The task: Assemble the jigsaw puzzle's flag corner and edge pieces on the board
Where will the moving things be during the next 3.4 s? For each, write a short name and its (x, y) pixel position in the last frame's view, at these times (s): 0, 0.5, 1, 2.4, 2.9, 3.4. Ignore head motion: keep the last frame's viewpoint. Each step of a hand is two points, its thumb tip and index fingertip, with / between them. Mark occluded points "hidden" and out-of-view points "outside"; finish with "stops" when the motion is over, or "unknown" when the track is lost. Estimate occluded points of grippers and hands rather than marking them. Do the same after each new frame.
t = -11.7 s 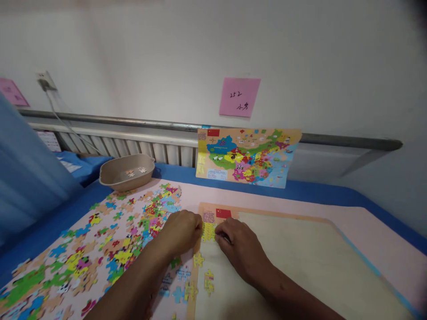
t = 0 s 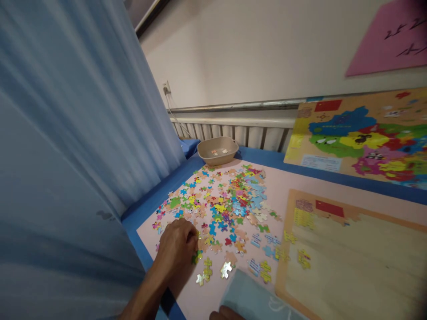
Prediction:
left hand: (188, 235)/(194, 241) (190, 233)/(195, 243) (200, 230)/(204, 235) (246, 228)/(247, 231) (244, 226)/(249, 234) (246, 232)/(247, 235)

